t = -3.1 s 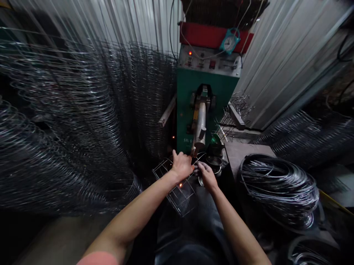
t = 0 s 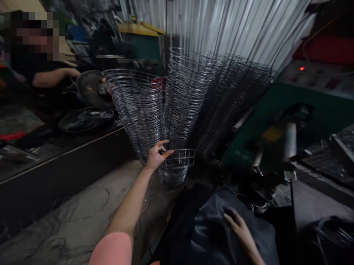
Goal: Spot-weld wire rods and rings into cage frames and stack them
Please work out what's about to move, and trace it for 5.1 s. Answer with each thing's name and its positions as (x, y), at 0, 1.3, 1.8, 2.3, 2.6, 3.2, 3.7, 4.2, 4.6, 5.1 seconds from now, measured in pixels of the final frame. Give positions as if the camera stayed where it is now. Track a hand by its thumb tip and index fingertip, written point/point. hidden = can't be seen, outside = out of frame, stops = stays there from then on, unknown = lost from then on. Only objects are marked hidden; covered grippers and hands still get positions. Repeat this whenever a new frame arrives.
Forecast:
round wire basket frame: (178, 158) (275, 237) (267, 230) (260, 225) (256, 204) (254, 211) (249, 210) (242, 209) (242, 213) (251, 203)
U-shaped wire handle rod: hidden hidden hidden outside outside (301, 229) (268, 218) (319, 248) (294, 225) (280, 200)
left hand: (172, 152)/(168, 142) (269, 235)/(253, 210) unknown
right hand: (226, 212)/(223, 206) outside unknown

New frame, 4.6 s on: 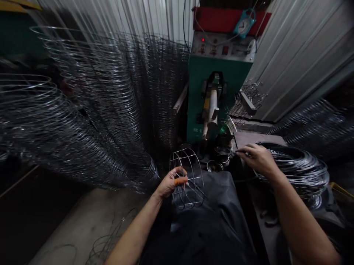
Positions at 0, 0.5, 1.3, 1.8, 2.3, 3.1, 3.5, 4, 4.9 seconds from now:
round wire basket frame: (186, 177) (191, 167) (197, 153) (197, 153) (198, 153) (196, 154) (197, 150) (197, 147) (196, 145)
U-shaped wire handle rod: (222, 163) (215, 151) (212, 141) (213, 141) (213, 140) (215, 144) (217, 142) (216, 141) (215, 137)
left hand: (187, 179)/(185, 175) (190, 157)/(188, 154) (194, 142)/(192, 142) (195, 142)/(192, 141) (195, 141)/(193, 140) (197, 141)/(195, 139) (200, 140)/(196, 142) (200, 138)/(196, 140) (200, 135)/(196, 137)
right hand: (239, 152)/(237, 151) (223, 151)/(220, 152) (218, 141)/(216, 143) (218, 140)/(216, 142) (217, 140)/(216, 142) (209, 154)/(205, 151) (220, 144)/(216, 144) (220, 146)/(218, 146) (218, 141)/(217, 143)

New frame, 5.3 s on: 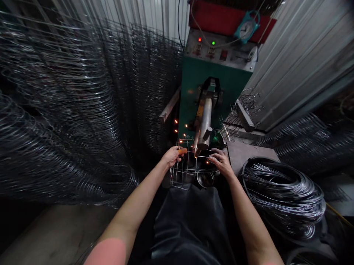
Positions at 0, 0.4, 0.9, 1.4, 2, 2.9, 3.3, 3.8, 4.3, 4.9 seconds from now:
round wire basket frame: (184, 164) (180, 170) (165, 215) (172, 224) (174, 203) (186, 176) (186, 174) (187, 173) (184, 171) (185, 168)
U-shaped wire handle rod: (206, 155) (204, 161) (217, 156) (225, 174) (210, 182) (206, 167) (204, 162) stops
left hand: (189, 150)/(184, 151) (185, 160)/(181, 159) (150, 184)/(153, 188) (154, 194)/(167, 197) (178, 222)/(170, 202) (188, 171)/(182, 163) (188, 166)/(182, 160) (189, 163)/(182, 159) (186, 163)/(181, 158) (185, 159)/(180, 154)
right hand: (209, 157)/(209, 159) (207, 167)/(206, 168) (220, 216)/(223, 193) (195, 264)/(191, 260) (191, 219)/(188, 214) (206, 163)/(207, 164) (204, 158)/(204, 160) (204, 155)/(204, 157) (211, 165)/(213, 164) (204, 158)/(207, 161)

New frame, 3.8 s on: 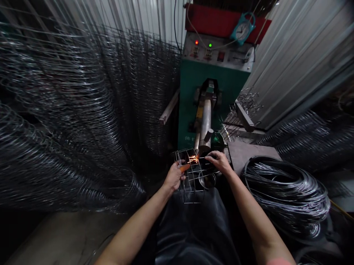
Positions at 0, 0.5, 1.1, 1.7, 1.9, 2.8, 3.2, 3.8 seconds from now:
round wire basket frame: (189, 175) (187, 174) (187, 170) (189, 167) (190, 168) (157, 235) outside outside
U-shaped wire handle rod: (206, 160) (207, 161) (205, 160) (205, 158) (206, 158) (220, 204) (203, 205) (206, 166)
left hand: (190, 165)/(184, 161) (188, 166)/(182, 160) (187, 161)/(181, 156) (188, 156)/(183, 153) (188, 156)/(183, 153) (132, 211)/(144, 189) (183, 228)/(192, 196) (191, 173)/(193, 166)
right hand: (205, 156)/(206, 158) (213, 166)/(215, 165) (205, 160)/(209, 162) (205, 155)/(209, 158) (206, 155)/(209, 159) (253, 238)/(242, 211) (203, 207)/(209, 196) (223, 173)/(218, 170)

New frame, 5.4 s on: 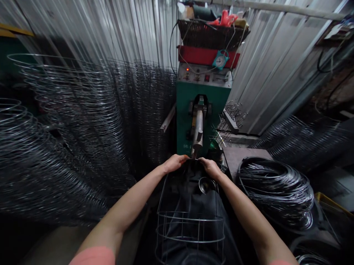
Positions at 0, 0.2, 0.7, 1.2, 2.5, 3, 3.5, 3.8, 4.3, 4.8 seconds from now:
round wire basket frame: (191, 237) (192, 236) (191, 239) (191, 235) (187, 237) (184, 229) (181, 221) (179, 216) (170, 207) (170, 208)
U-shaped wire handle rod: (193, 159) (193, 159) (193, 159) (194, 160) (192, 161) (196, 170) (200, 180) (203, 187) (195, 175) (196, 177)
small wire piece: hidden hidden hidden hidden hidden hidden outside (271, 241) (201, 184) (197, 182)
left hand: (184, 163)/(191, 160) (185, 159)/(188, 159) (185, 160)/(189, 163) (187, 161)/(190, 159) (161, 241)/(166, 240) unknown
right hand: (201, 163)/(196, 161) (201, 162)/(197, 162) (200, 163)/(199, 163) (204, 164)/(202, 161) (218, 263)/(211, 259) outside outside (274, 242)/(273, 245) (203, 183)/(202, 189) (199, 182)/(199, 189)

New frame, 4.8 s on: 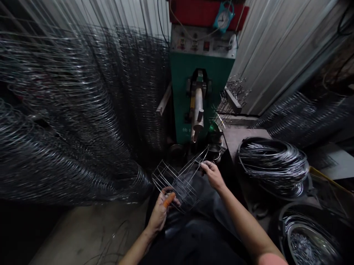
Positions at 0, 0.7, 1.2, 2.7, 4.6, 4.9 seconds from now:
round wire basket frame: (174, 187) (176, 185) (177, 175) (179, 169) (178, 187) (178, 187)
U-shaped wire handle rod: (198, 158) (202, 155) (199, 144) (198, 141) (197, 156) (201, 157)
small wire piece: (199, 163) (200, 162) (197, 149) (196, 142) hidden hidden
left hand: (172, 193)/(171, 188) (199, 170)/(194, 164) (196, 156)/(192, 151) (193, 149)/(189, 143) (165, 187)/(166, 184) (165, 188)/(167, 183)
right hand: (201, 163)/(201, 169) (202, 161)/(202, 167) (199, 148)/(199, 153) (194, 173)/(192, 178) unknown

